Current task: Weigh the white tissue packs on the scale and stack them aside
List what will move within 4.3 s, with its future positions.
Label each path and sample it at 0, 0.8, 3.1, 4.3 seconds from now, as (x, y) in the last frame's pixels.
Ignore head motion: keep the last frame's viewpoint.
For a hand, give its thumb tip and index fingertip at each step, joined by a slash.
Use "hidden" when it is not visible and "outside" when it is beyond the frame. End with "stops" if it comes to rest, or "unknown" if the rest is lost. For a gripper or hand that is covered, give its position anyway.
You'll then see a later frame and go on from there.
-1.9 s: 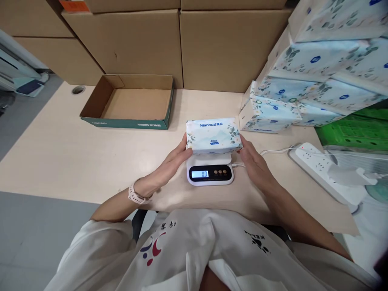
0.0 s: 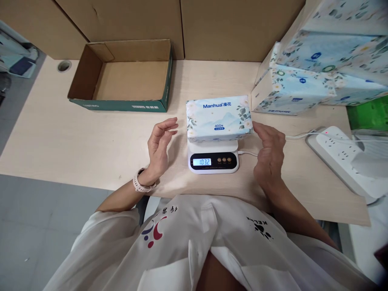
left hand: (169, 132)/(175, 123) (189, 151)/(179, 114) unknown
right hand: (262, 149)/(252, 125) (254, 146)/(250, 120) unknown

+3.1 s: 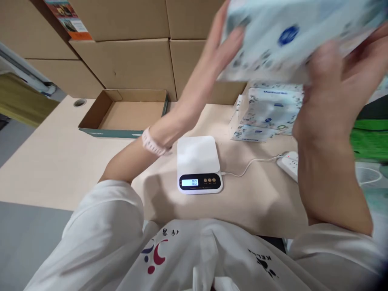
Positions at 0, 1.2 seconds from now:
white floral tissue pack: (297, 39) (196, 150)
left hand: (225, 62)/(249, 20) (150, 156)/(163, 137)
right hand: (297, 74)/(326, 56) (258, 167)/(254, 148)

